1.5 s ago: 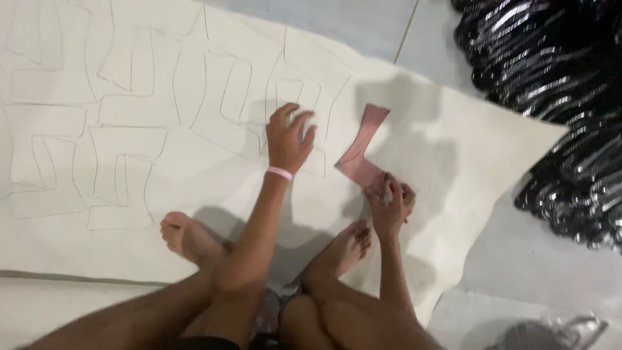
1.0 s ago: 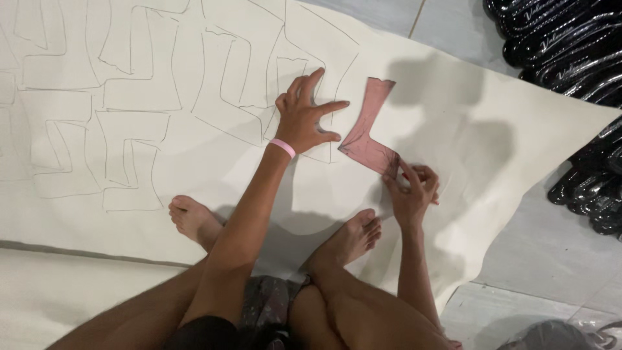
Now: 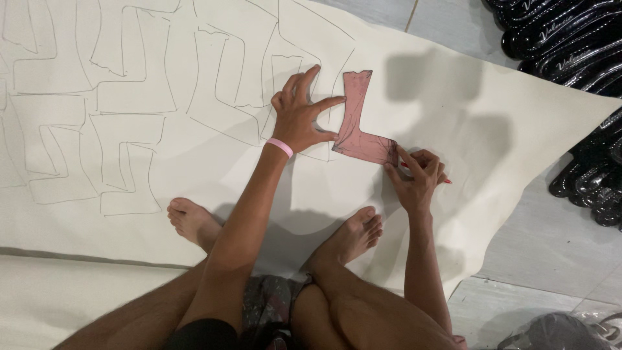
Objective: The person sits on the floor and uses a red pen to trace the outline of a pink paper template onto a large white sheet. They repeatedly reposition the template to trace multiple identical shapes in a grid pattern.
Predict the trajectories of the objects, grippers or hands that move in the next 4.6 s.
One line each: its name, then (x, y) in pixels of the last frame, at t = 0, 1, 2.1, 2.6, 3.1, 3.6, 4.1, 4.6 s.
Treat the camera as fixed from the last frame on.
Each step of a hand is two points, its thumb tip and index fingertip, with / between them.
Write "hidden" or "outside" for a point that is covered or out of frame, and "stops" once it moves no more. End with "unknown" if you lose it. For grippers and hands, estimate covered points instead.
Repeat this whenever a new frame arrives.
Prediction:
pink L-shaped paper template: (352, 132) (347, 129) (349, 126) (355, 137) (350, 140) (350, 138) (351, 124) (400, 75)
red pen: (444, 180) (477, 120) (363, 73) (378, 120) (406, 183) (352, 170) (434, 183) (439, 163)
left hand: (334, 143)/(342, 106) (345, 140)/(359, 117) (362, 135)/(363, 118) (344, 129)/(348, 122) (337, 135)/(344, 136) (334, 132)/(349, 129) (331, 141)/(332, 113) (388, 124)/(369, 95)
right hand: (385, 168)/(399, 150) (472, 112)/(473, 95) (369, 77)/(365, 69) (387, 127)/(371, 112) (408, 193)/(406, 181) (359, 174)/(351, 166) (442, 185)/(434, 178) (443, 160)/(440, 156)

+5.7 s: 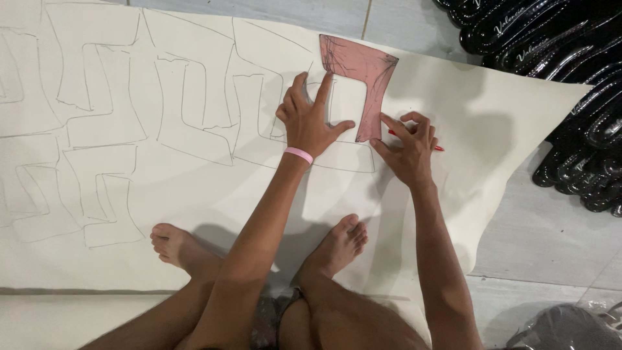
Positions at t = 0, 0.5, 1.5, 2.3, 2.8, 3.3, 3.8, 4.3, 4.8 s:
red pen: (414, 140) (415, 139) (414, 140) (413, 139) (413, 139) (412, 139) (413, 140) (428, 109) (362, 127)
left hand: (352, 127)/(329, 76) (347, 120)/(332, 77) (346, 120)/(329, 76) (346, 119)/(328, 75) (346, 120)/(328, 75) (350, 122)/(328, 74) (353, 136)/(327, 74) (379, 116)/(375, 89) (366, 136)/(390, 107)
right hand: (373, 143)/(382, 120) (370, 142)/(380, 119) (367, 146)/(378, 118) (365, 145)/(376, 119) (365, 145)/(377, 119) (364, 145)/(376, 118) (366, 148)/(377, 119) (408, 115)/(424, 88) (374, 135)/(356, 138)

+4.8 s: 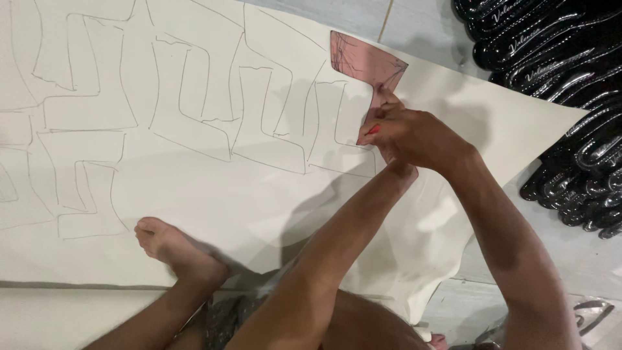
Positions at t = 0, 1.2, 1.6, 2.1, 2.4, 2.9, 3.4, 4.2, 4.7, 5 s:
pink L-shaped paper template: (379, 73) (344, 49) (343, 64) (369, 63) (377, 69) (379, 73) (382, 73) (382, 146) (387, 145) (389, 144)
red pen: (370, 132) (349, 62) (328, 30) (386, 38) (438, 71) (396, 166) (424, 168) (435, 200) (451, 196) (449, 196)
left hand: (368, 139)/(394, 111) (390, 122)/(399, 86) (386, 119)/(387, 97) (382, 118)/(387, 97) (376, 116)/(388, 93) (362, 123)/(383, 96) (365, 131)/(383, 107) (368, 155)/(374, 131) (371, 157)/(382, 128) (375, 155)/(386, 125)
right hand: (382, 141)/(363, 143) (357, 76)/(352, 68) (338, 49)/(330, 40) (384, 45)/(381, 37) (439, 74)/(437, 68) (404, 174)/(392, 158) (426, 171)/(423, 160) (403, 196)/(426, 183) (424, 184)/(436, 173) (422, 182)/(433, 172)

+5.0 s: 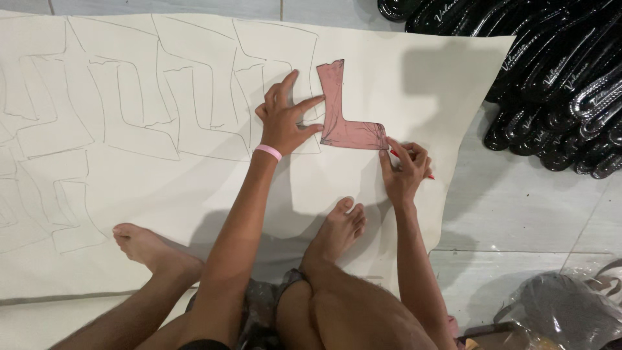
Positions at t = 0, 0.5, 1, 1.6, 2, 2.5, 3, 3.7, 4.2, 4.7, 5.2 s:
pink L-shaped paper template: (335, 122) (336, 122) (335, 122) (336, 123) (336, 123) (336, 124) (336, 122) (353, 128) (342, 128) (343, 128) (342, 102)
red pen: (409, 163) (409, 163) (410, 164) (411, 164) (411, 164) (409, 163) (422, 103) (456, 81) (406, 150) (405, 149) (338, 123)
left hand: (322, 135)/(323, 104) (321, 134)/(323, 97) (322, 134)/(322, 97) (323, 136)/(323, 98) (323, 138)/(324, 99) (327, 141)/(323, 99) (330, 131)/(341, 106) (343, 122)/(342, 114) (329, 131)/(337, 124) (329, 131)/(333, 124) (349, 135)/(353, 114)
right hand: (381, 155)/(388, 142) (381, 153)/(388, 142) (382, 152)/(388, 141) (383, 153)/(388, 143) (384, 154)/(389, 143) (381, 155)/(387, 144) (423, 100)/(409, 90) (442, 79)/(437, 80) (381, 157)/(388, 131) (379, 154)/(389, 131) (339, 138)/(333, 134)

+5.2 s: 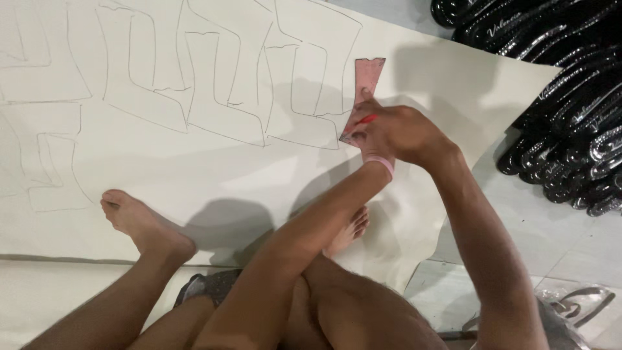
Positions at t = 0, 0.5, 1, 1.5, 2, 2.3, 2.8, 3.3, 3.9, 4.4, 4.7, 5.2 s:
pink L-shaped paper template: (363, 97) (360, 113) (355, 117) (366, 116) (362, 126) (362, 127) (361, 125) (348, 87) (410, 98) (411, 96) (412, 97) (428, 100)
red pen: (363, 122) (367, 116) (370, 59) (404, 59) (399, 144) (418, 181) (361, 158) (453, 179) (434, 138) (435, 136) (431, 136) (433, 150)
left hand: (363, 133)/(370, 112) (355, 133)/(374, 110) (371, 123)/(367, 108) (367, 115)/(368, 105) (350, 119)/(363, 98) (346, 130)/(366, 99) (347, 132)/(364, 103) (337, 114)/(317, 84) (368, 104)/(357, 66) (367, 99)/(360, 62) (367, 99)/(362, 62) (342, 102)/(335, 76)
right hand: (362, 139)/(354, 132) (373, 131)/(359, 124) (372, 68)/(367, 64) (405, 63)/(400, 54) (405, 152)/(397, 140) (416, 186)/(415, 174) (374, 163)/(361, 155) (457, 176)/(448, 172) (407, 146)/(426, 118) (409, 140)/(421, 115) (395, 135)/(421, 109) (424, 149)/(431, 138)

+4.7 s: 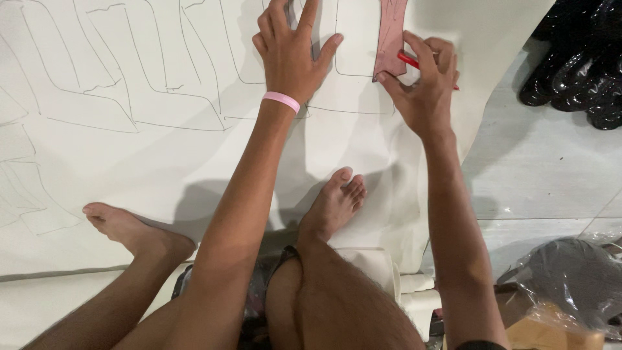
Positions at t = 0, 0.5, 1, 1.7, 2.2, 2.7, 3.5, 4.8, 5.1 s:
pink L-shaped paper template: (392, 24) (416, 23) (336, 81) (336, 72) (330, 77) (330, 78) (331, 79) (332, 80) (341, 83)
red pen: (426, 70) (431, 88) (420, 5) (406, 104) (407, 112) (407, 116) (407, 118) (407, 119) (418, 114)
left hand: (337, 41)/outside (305, 52)/(286, 20) (339, 81)/(328, 51) (315, 88)/(306, 40) (315, 99)/(310, 38) (314, 98)/(312, 40) (316, 100)/(314, 42) (322, 105)/(314, 41) (333, 72)/(335, 43)
right hand: (381, 79)/(406, 38) (420, 90)/(428, 73) (418, 13)/outside (377, 113)/(399, 85) (377, 112)/(393, 92) (379, 116)/(392, 94) (378, 118)/(392, 97) (381, 117)/(395, 94) (395, 111)/(414, 86)

